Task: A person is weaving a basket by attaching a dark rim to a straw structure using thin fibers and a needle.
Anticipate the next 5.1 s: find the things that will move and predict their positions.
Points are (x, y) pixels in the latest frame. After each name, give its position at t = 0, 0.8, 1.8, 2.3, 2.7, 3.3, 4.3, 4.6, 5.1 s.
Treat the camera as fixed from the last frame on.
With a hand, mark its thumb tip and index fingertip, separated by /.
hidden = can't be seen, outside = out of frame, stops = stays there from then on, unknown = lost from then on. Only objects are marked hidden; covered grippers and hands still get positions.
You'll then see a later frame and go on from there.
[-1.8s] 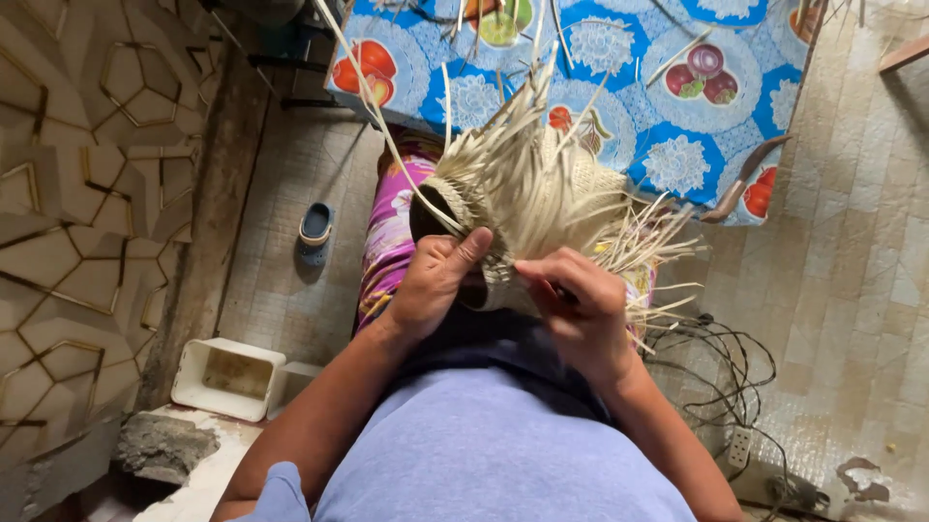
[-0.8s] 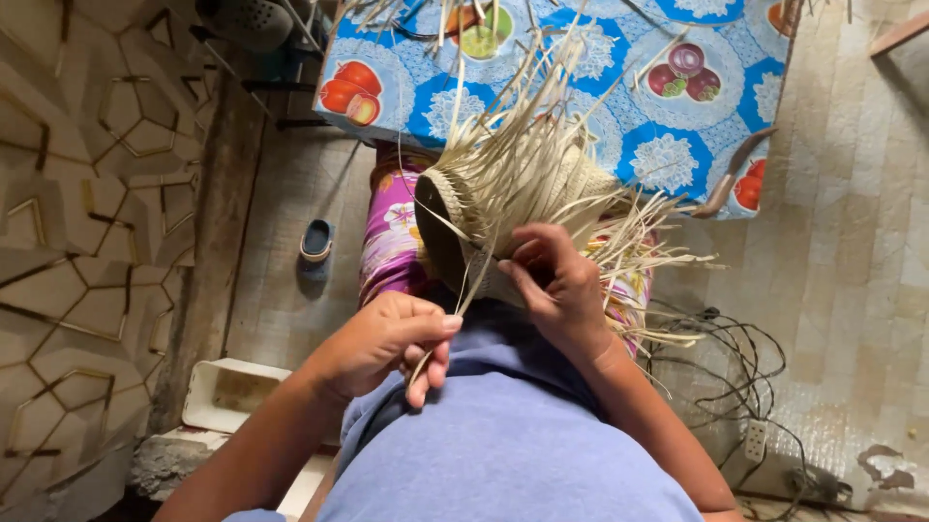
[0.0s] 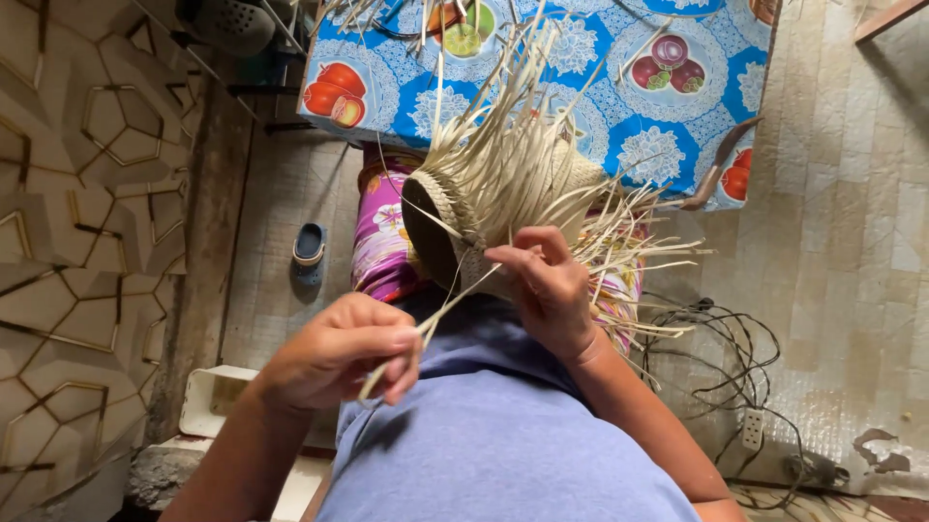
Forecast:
woven straw basket: (502, 207) (519, 200) (495, 205) (488, 202) (492, 199) (508, 191) (501, 197) (497, 201) (479, 201)
left hand: (414, 336)/(398, 377) (501, 209)/(474, 214) (403, 238)/(413, 210) (411, 294)/(409, 315) (452, 285)/(442, 305) (490, 259)/(478, 248) (442, 227)/(445, 225) (424, 241)/(426, 241) (420, 245)/(422, 240)
right hand: (509, 265)/(490, 252) (508, 254)/(492, 249) (511, 243)/(498, 255) (497, 258)/(491, 251) (506, 240)/(495, 263) (500, 251)/(497, 272) (495, 258)/(484, 250) (493, 263)/(480, 252) (487, 259)/(468, 250)

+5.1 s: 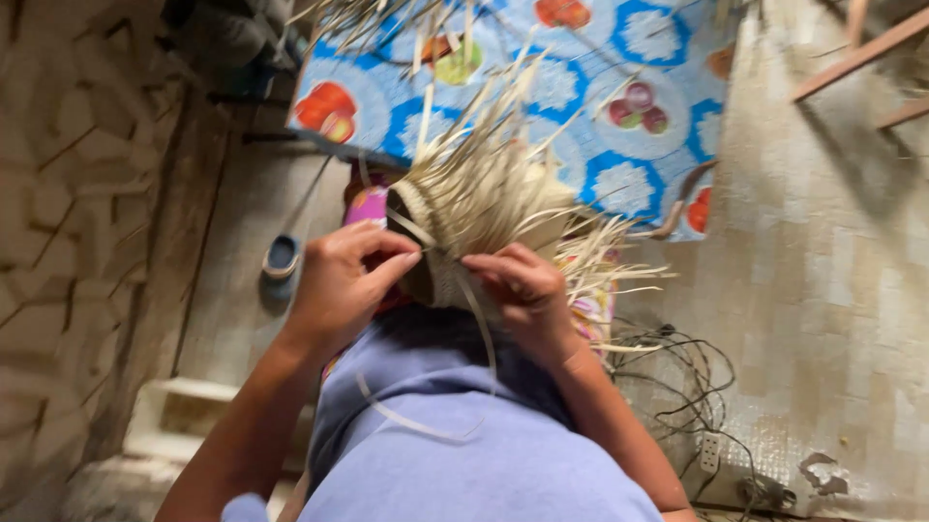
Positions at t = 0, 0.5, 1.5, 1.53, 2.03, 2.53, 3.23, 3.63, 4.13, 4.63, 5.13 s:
weaving needle with wooden handle: (462, 262) (455, 259) (454, 266) (454, 266) (456, 265) (462, 263) (636, 368) (533, 291) hidden hidden hidden
left hand: (417, 257)/(420, 252) (424, 253)/(425, 247) (420, 256)/(428, 250) (421, 256)/(427, 250) (434, 267)/(435, 252) (426, 269)/(428, 253) (455, 268)/(442, 280) (458, 259)/(447, 258) (458, 264)/(450, 267) (454, 259)/(448, 273) (454, 264)/(440, 285)
right hand: (480, 273)/(463, 263) (467, 270)/(456, 258) (462, 274)/(456, 264) (462, 274)/(456, 264) (463, 275)/(457, 265) (492, 284)/(465, 260) (678, 393)/(654, 367) (549, 300)/(549, 291) (477, 272)/(483, 277) (524, 338)/(531, 334) (575, 385)/(585, 395)

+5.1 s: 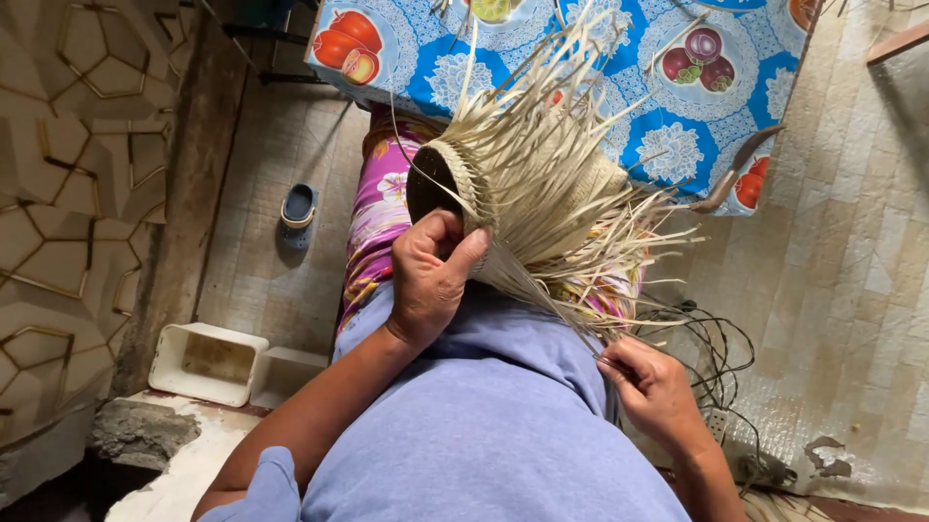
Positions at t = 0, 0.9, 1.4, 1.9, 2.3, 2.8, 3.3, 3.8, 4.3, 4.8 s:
woven straw basket: (508, 191) (521, 204) (523, 207) (509, 188) (505, 188) (513, 185) (520, 179) (516, 181) (514, 189) (510, 186)
weaving needle with wooden handle: hidden (521, 263) (522, 262) (488, 244) (486, 234) (496, 240) (504, 249) (504, 241) (504, 234) (490, 235)
left hand: (484, 229)/(468, 251) (490, 232)/(488, 259) (490, 241)/(490, 261) (458, 217)/(458, 234) (272, 261)/(309, 271) (466, 278)/(461, 315) (467, 254)/(468, 255) (492, 249)/(476, 256) (461, 212)/(463, 217) (456, 219)/(462, 220)
right hand: (601, 363)/(611, 374) (552, 291)/(524, 266) (554, 289)/(525, 264) (509, 256)/(488, 249) (510, 248)/(492, 239) (505, 256)/(497, 250) (511, 248)/(503, 256) (503, 254)/(506, 266) (521, 246)/(507, 234) (505, 244)/(490, 237)

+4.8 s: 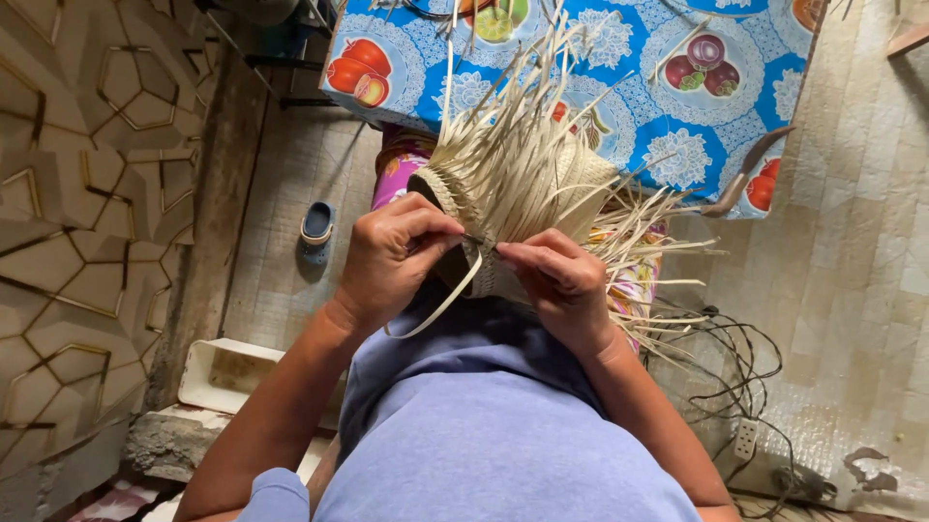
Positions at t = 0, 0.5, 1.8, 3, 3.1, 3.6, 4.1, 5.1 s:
weaving needle with wooden handle: (493, 248) (495, 253) (511, 256) (596, 310) (618, 330) (639, 363) (607, 339) (510, 267)
left hand: (461, 234)/(466, 234) (465, 238)/(467, 240) (511, 250)/(508, 247) (496, 231)/(486, 252) (493, 228)/(479, 253) (492, 234)/(477, 262) (488, 236)/(476, 244) (483, 230)/(484, 268)
right hand: (508, 256)/(493, 250) (507, 261)/(495, 254) (543, 279)/(514, 254) (636, 351)/(601, 308) (661, 378)/(626, 331) (674, 406)/(647, 363) (663, 353)/(666, 306) (547, 297)/(513, 265)

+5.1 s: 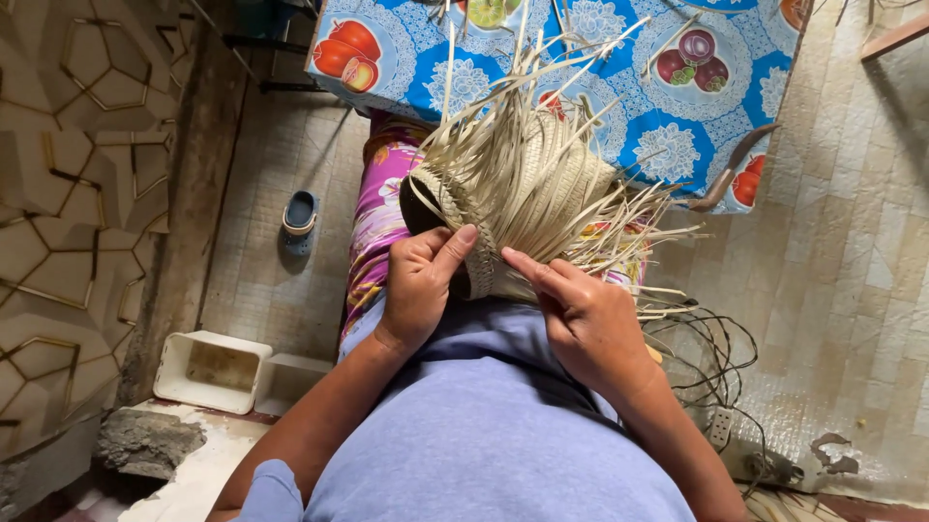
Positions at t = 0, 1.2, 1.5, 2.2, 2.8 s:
woven straw basket: (505, 206) (543, 200) (523, 192) (511, 185) (519, 187)
weaving needle with wooden handle: (502, 258) (537, 269) (506, 243) (494, 235) (511, 244)
left hand: (475, 221)/(476, 259) (511, 240)/(517, 241) (476, 228)/(456, 220) (450, 241)/(442, 244) (437, 298)/(406, 332)
right hand: (540, 288)/(506, 256) (557, 281)/(535, 269) (523, 260)/(506, 242) (512, 247)/(493, 235) (505, 255)/(524, 219)

